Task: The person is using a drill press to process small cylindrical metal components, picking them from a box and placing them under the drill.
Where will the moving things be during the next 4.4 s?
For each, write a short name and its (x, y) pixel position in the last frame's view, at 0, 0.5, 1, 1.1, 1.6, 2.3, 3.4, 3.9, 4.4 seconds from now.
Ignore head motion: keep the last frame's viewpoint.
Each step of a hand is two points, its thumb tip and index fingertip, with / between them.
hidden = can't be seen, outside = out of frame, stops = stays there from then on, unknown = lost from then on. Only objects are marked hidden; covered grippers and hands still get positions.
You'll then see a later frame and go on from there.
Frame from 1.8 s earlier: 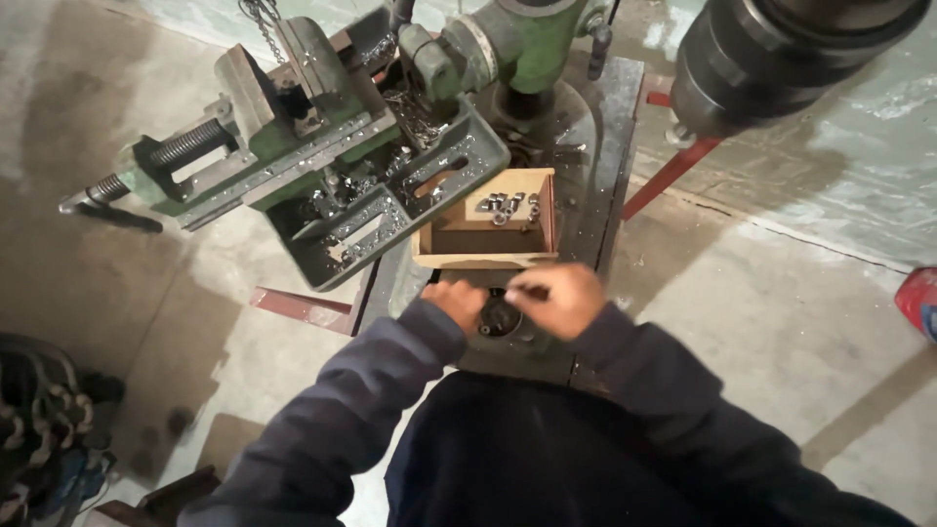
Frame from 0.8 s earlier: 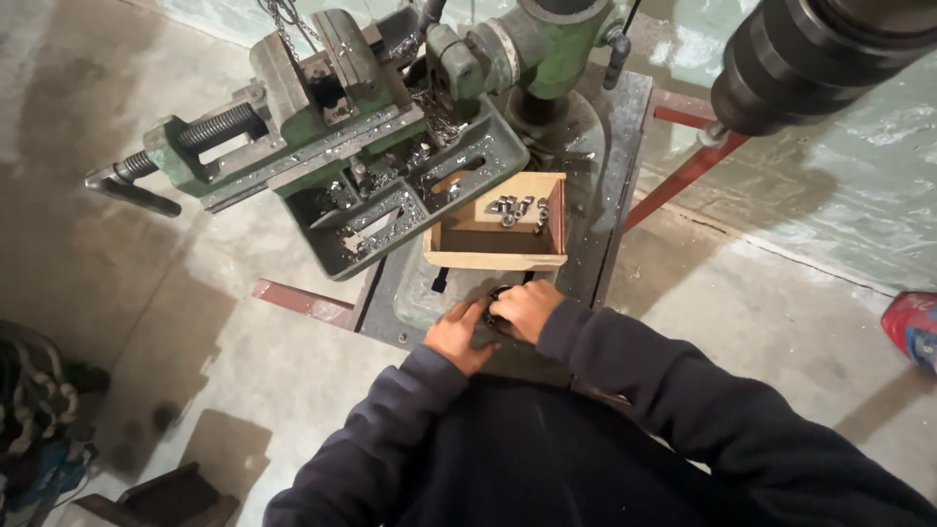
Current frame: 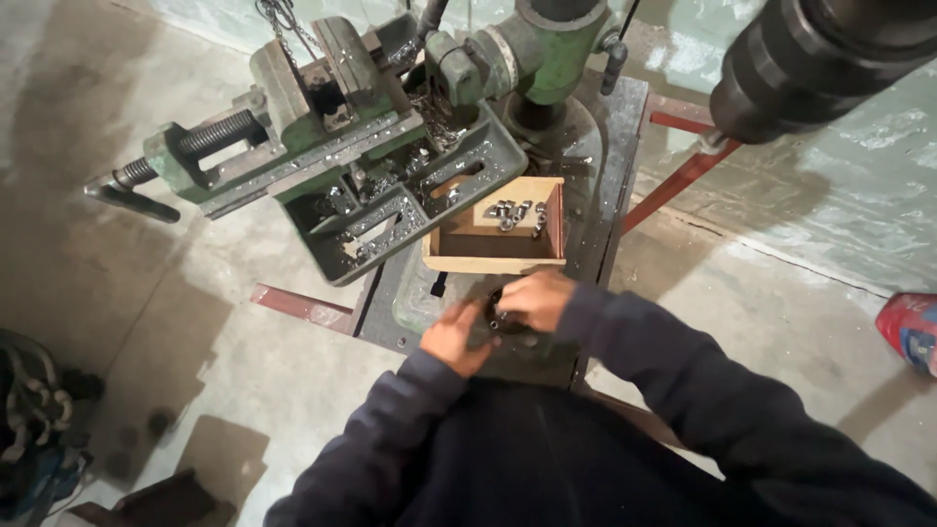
small cylindrical metal bushing: hidden (595, 260) (706, 172) (714, 165) (711, 163) (714, 158) (706, 157) (576, 206) hidden
left hand: (494, 341)/(480, 298) (586, 267)/(606, 273) (686, 180)/(709, 204) (695, 174)/(710, 207) (695, 169)/(716, 198) (697, 168)/(712, 207) (708, 168)/(731, 197) (546, 250)/(542, 264) (489, 318)/(486, 287)
right hand: (524, 321)/(505, 320) (606, 268)/(597, 254) (718, 185)/(694, 162) (731, 179)/(699, 159) (727, 175)/(696, 162) (730, 169)/(695, 196) (727, 160)/(687, 159) (582, 215)/(581, 203) (518, 313)/(516, 303)

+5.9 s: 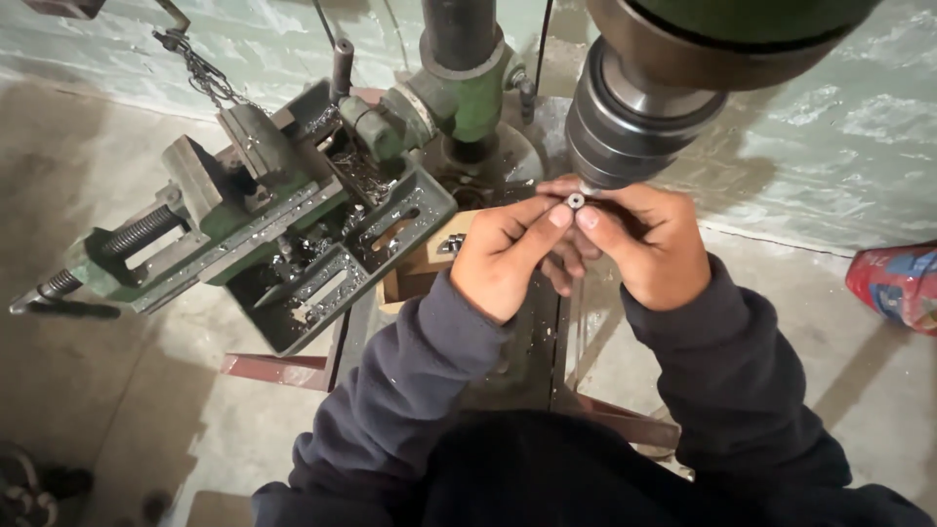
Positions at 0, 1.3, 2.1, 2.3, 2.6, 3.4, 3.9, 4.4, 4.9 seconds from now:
small cylindrical metal bushing: (575, 201) (581, 199) (581, 197) (582, 197) (580, 195) (570, 194) (543, 221) (482, 262) (444, 287)
left hand: (560, 213)/(586, 231) (572, 208)/(604, 226) (571, 209)/(600, 221) (572, 208)/(601, 223) (570, 208)/(599, 230) (574, 209)/(604, 222) (526, 242)/(547, 236) (433, 365)/(421, 349) (469, 380)/(435, 330)
right hand: (588, 211)/(564, 189) (600, 205)/(569, 191) (591, 202)/(557, 193) (595, 201)/(563, 195) (594, 202)/(571, 220) (592, 198)/(556, 183) (548, 226)/(522, 215) (461, 294)/(457, 279) (458, 368)/(454, 363)

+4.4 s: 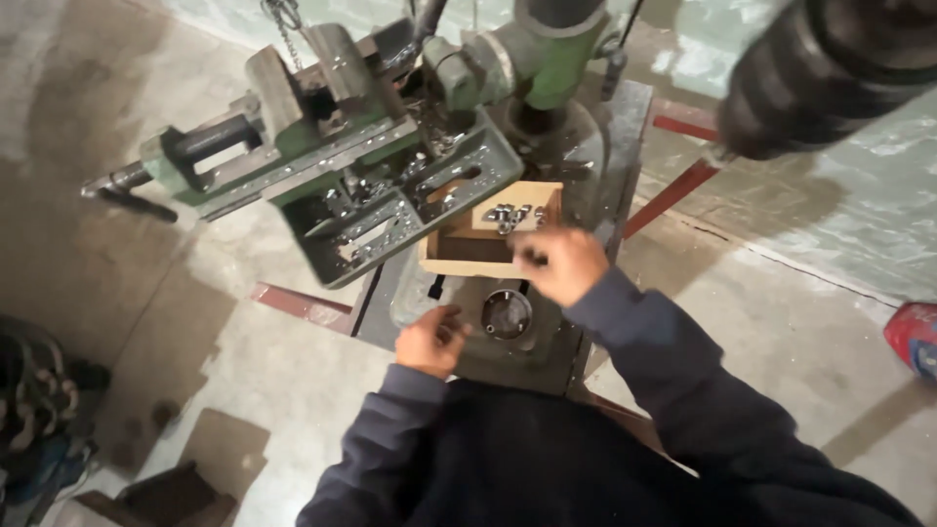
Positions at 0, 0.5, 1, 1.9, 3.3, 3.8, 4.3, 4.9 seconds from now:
small cylindrical metal bushing: (534, 233) (483, 254) stops
small cylindrical metal bushing: hidden hidden (504, 305) (701, 179) (706, 175) (700, 168) (697, 174) (601, 259)
left hand: (468, 326)/(457, 309) (498, 348)/(472, 293) (509, 336)/(483, 290) (690, 178)/(715, 196) (704, 181)/(728, 195) (714, 182)/(740, 188) (705, 187)/(732, 195) (570, 290)/(585, 296)
right hand: (515, 259)/(513, 243) (491, 335)/(486, 329) (510, 310)/(508, 295) (728, 186)/(702, 156) (736, 186)/(705, 196) (737, 176)/(708, 145) (727, 179)/(702, 149) (614, 272)/(604, 244)

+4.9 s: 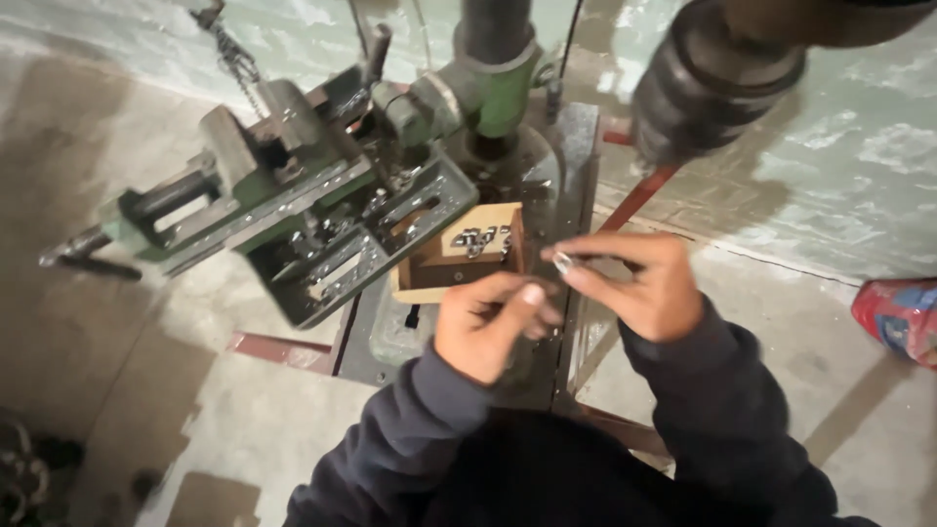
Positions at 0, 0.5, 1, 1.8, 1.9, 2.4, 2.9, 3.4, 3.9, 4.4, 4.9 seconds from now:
small cylindrical metal bushing: (562, 262) (509, 272) (475, 278) stops
small cylindrical metal bushing: hidden hidden hidden hidden hidden hidden (532, 302) (638, 222) (656, 183) stops
left hand: (534, 293)/(550, 297) (430, 346)/(424, 343) (477, 357)/(443, 309) (480, 355)/(443, 308) (477, 355)/(442, 308) (463, 341)/(432, 306) (519, 307)/(539, 327) (619, 227)/(641, 254) (641, 187)/(668, 209) stops
right hand: (574, 272)/(562, 248) (479, 284)/(481, 269) (455, 326)/(459, 311) (461, 324)/(467, 315) (462, 322)/(470, 314) (471, 333)/(469, 316) (536, 315)/(531, 288) (642, 241)/(631, 212) (665, 198)/(647, 186) (664, 196)/(652, 183) (666, 196)/(657, 182)

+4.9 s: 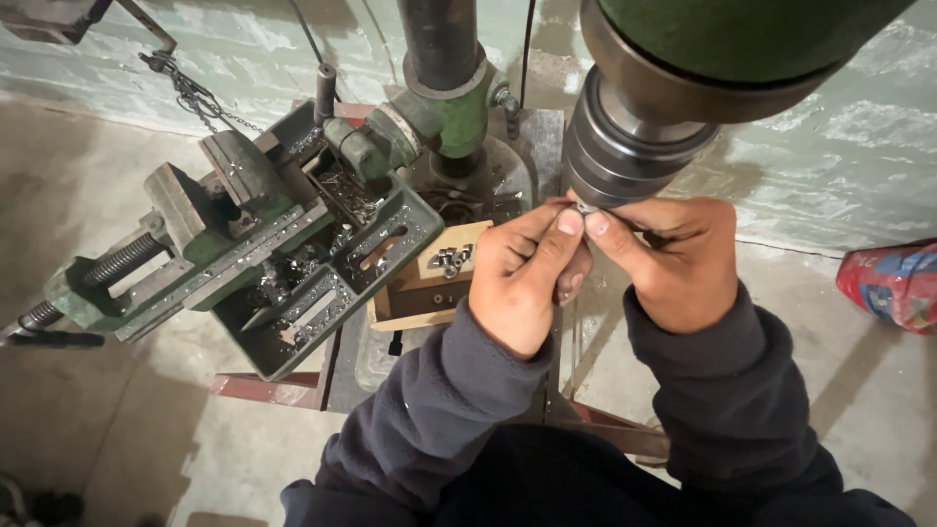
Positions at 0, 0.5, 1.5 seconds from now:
small cylindrical metal bushing: (586, 206) (583, 206) (502, 306)
left hand: (569, 216)/(600, 227) (573, 220)/(602, 233) (489, 342)/(509, 348)
right hand: (596, 219)/(587, 205) (594, 217)/(579, 196) (511, 316)/(496, 295)

